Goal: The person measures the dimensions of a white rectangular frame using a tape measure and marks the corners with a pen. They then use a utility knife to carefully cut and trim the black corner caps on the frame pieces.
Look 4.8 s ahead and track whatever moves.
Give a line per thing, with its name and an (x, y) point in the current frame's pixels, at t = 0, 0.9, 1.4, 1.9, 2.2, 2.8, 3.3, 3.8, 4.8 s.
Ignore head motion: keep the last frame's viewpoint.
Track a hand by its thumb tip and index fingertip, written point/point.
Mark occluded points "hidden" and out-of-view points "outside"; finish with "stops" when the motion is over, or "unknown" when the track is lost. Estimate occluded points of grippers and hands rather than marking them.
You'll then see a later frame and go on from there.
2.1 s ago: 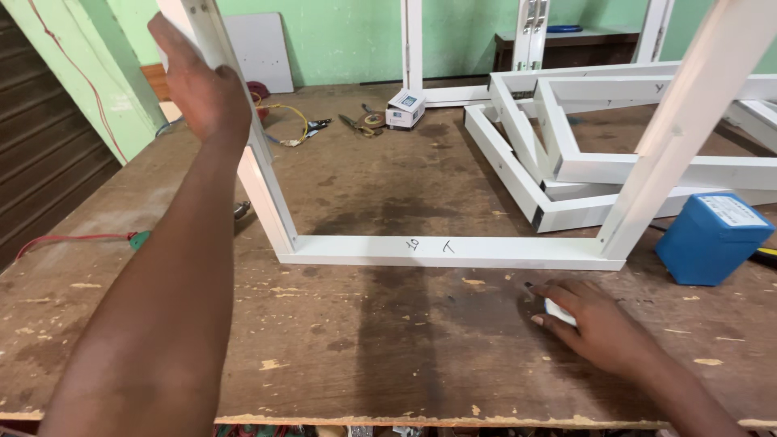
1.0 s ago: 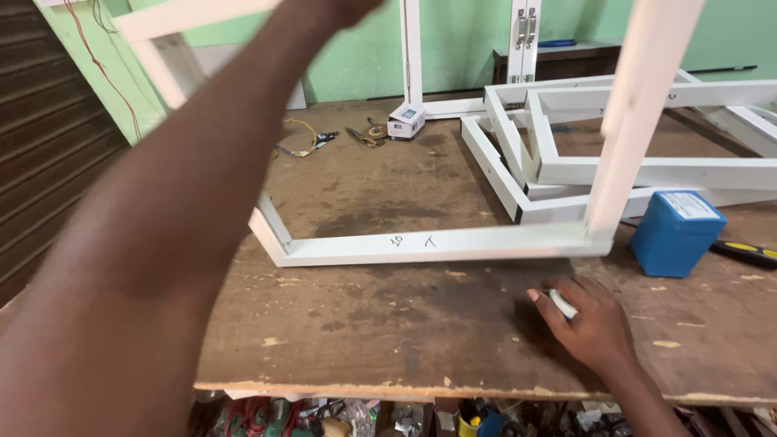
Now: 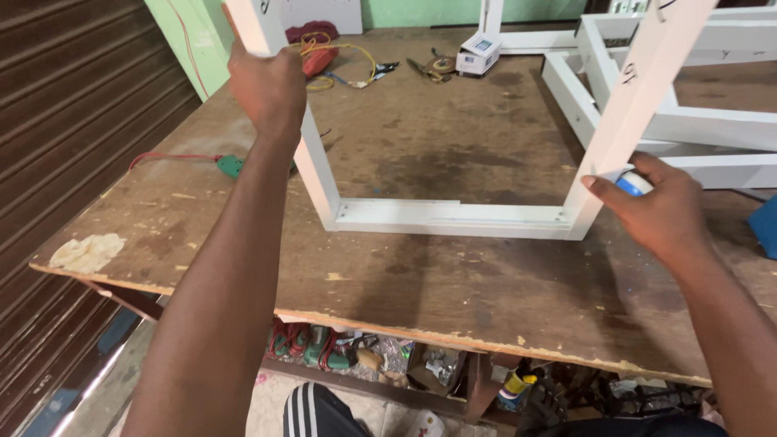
blue and white tape measure: (633, 185) (679, 220) (497, 263) (497, 263) (496, 274) (646, 254) (637, 244) (610, 206) (608, 205)
left hand: (281, 54)/(267, 41) (276, 88)/(219, 36) (464, 257)/(480, 248) (457, 256)/(465, 221) (447, 256)/(438, 223) (315, 223)/(296, 209) (332, 212)/(325, 181) (335, 186)/(331, 166) (333, 183)/(330, 163)
right hand: (587, 183)/(608, 166) (636, 204)/(649, 193) (466, 282)/(477, 221) (470, 277)/(485, 211) (480, 281)/(488, 226) (616, 250)/(625, 238) (612, 241)/(617, 233) (588, 201)/(587, 193) (584, 201)/(583, 197)

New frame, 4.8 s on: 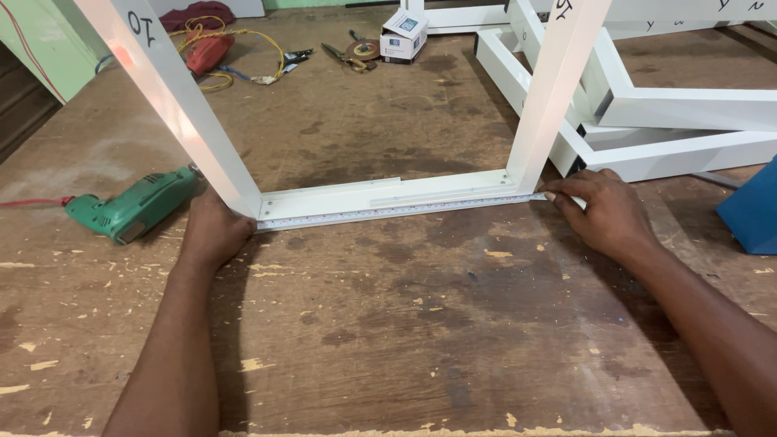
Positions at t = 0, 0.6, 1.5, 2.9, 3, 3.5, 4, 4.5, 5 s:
white rectangular frame: (370, 73) (370, 73) outside outside outside outside outside stops
blue and white tape measure: (578, 203) (574, 201) (652, 175) (565, 151) (560, 155) (559, 153) (557, 155) (560, 154) (556, 146)
left hand: (250, 217)/(240, 192) (262, 214)/(257, 187) (266, 179)/(263, 145) (261, 172)/(259, 153) (262, 165)/(258, 151) (255, 175)/(257, 155) (258, 168)/(258, 154) (257, 166)/(259, 154) (258, 173)/(258, 155)
right hand: (552, 201)/(549, 194) (554, 202)/(547, 193) (675, 114)/(645, 121) (575, 90)/(563, 102) (571, 95)/(558, 108) (575, 93)/(562, 103) (574, 93)/(561, 104) (576, 95)/(564, 106) (570, 91)/(557, 101)

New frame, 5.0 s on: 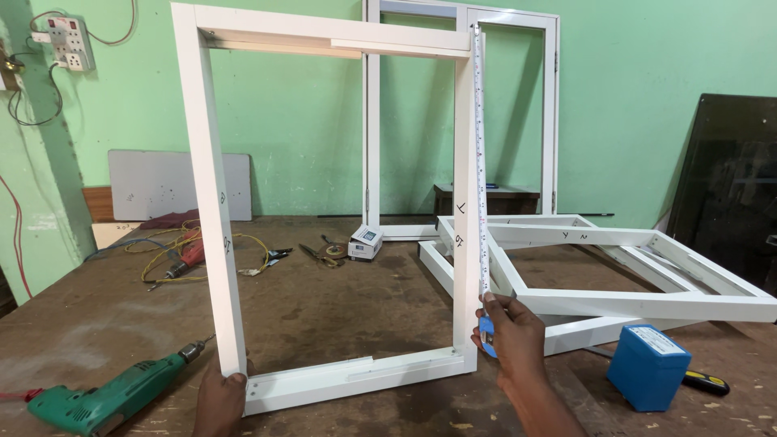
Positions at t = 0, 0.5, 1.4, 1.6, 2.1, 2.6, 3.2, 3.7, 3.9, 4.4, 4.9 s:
white rectangular frame: (344, 215) (344, 215) (343, 227) (339, 243) (331, 251) (325, 269) (337, 274) (342, 261) (341, 264) (340, 293) (337, 301)
blue and white tape measure: (487, 335) (490, 338) (472, 383) (475, 386) (469, 385) (461, 380) (475, 372) (474, 369) (479, 368) (481, 367) (475, 363)
left hand: (242, 364)/(243, 346) (246, 355)/(244, 351) (229, 373)/(232, 351) (222, 375)/(227, 355) (210, 376)/(221, 363) (208, 368)/(221, 362) (211, 371)/(223, 360) (233, 376)/(229, 364) (237, 374)/(228, 375) (231, 377)/(219, 385) (229, 374)/(221, 358)
right hand: (487, 298)/(481, 303) (491, 299)/(485, 303) (470, 346)/(463, 349) (472, 352)/(465, 359) (469, 355)/(466, 371) (451, 368)/(464, 353) (467, 355)/(471, 348) (460, 337)/(464, 343) (463, 336)/(467, 343) (464, 334)/(469, 342) (460, 334)/(464, 337)

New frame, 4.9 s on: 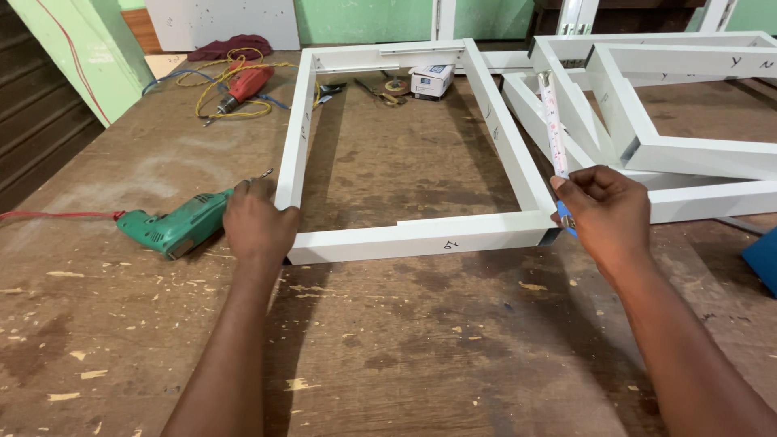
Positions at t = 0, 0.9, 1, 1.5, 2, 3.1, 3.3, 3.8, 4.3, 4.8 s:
blue and white tape measure: (567, 218) (492, 316) (491, 316) (488, 317) (499, 287) (536, 218) (612, 214) (629, 219) (627, 219) (623, 214)
left hand: (289, 207)/(279, 192) (405, 252)/(385, 181) (404, 255)/(389, 182) (396, 260)/(405, 196) (317, 215)/(337, 198) (267, 225)/(273, 222) (260, 231)/(264, 229) (269, 234)/(267, 214) (268, 235)/(293, 192) (269, 240)/(276, 226)
right hand: (555, 183)/(559, 187) (473, 278)/(457, 299) (472, 280)/(456, 300) (469, 281)/(452, 301) (470, 261)/(463, 258) (502, 225)/(516, 218) (569, 223)/(584, 219) (590, 229)/(598, 223) (591, 223)/(577, 210) (579, 211)/(565, 205)

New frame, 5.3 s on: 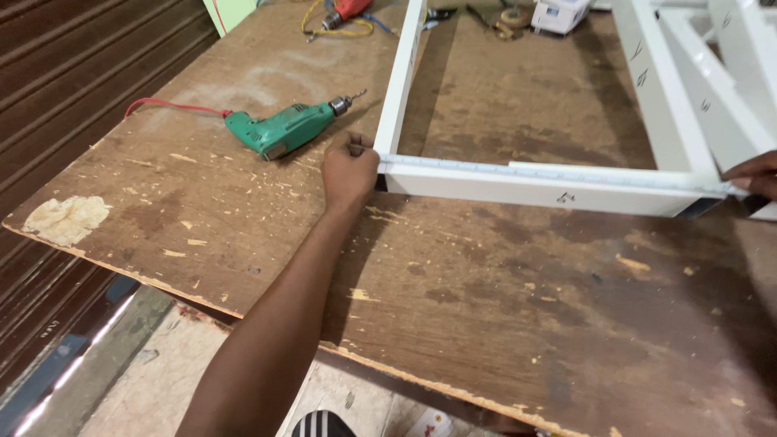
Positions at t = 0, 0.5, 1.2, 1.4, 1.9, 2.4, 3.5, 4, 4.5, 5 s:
blue and white tape measure: outside outside (771, 185) (771, 185) (771, 186) (771, 185) hidden hidden hidden hidden
left hand: (366, 153)/(366, 144) (359, 158)/(359, 159) (363, 169)/(358, 163) (358, 167)/(355, 163) (360, 169)/(354, 166) (360, 168)/(354, 166) (350, 173)/(342, 178) (348, 178)/(338, 181) (358, 172)/(351, 173) (360, 172)/(352, 168)
right hand: (713, 173)/(704, 168) (740, 188)/(735, 175) (737, 189)/(727, 182) (736, 190)/(728, 182) (733, 192)/(727, 182) stops

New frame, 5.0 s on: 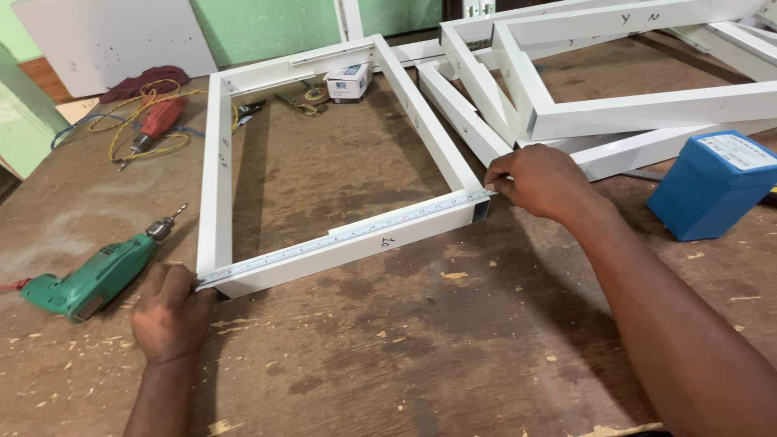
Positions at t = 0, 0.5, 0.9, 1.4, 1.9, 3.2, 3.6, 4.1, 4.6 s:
white rectangular frame: (322, 146) (322, 146) (322, 146) (324, 147) (319, 152) (298, 151) (305, 160) stops
blue and white tape measure: hidden (521, 172) (593, 194) (608, 280) stops
metal file with yellow and black handle: (772, 189) (772, 189) (772, 189) (772, 189) (738, 193) (491, 210) (489, 210) (497, 206) (500, 209)
left hand: (205, 286)/(192, 288) (206, 285)/(190, 283) (219, 284)/(170, 254) (290, 277)/(280, 235) (379, 232)/(369, 211) (325, 236)/(319, 227) (334, 230)/(326, 225) stops
right hand: (497, 187)/(494, 185) (498, 183)/(495, 174) (558, 183)/(562, 160) (658, 240)/(658, 223) (714, 199)/(726, 188) (513, 220)/(502, 196) (512, 218)/(506, 198) (515, 216)/(512, 196) (531, 216)/(528, 195)

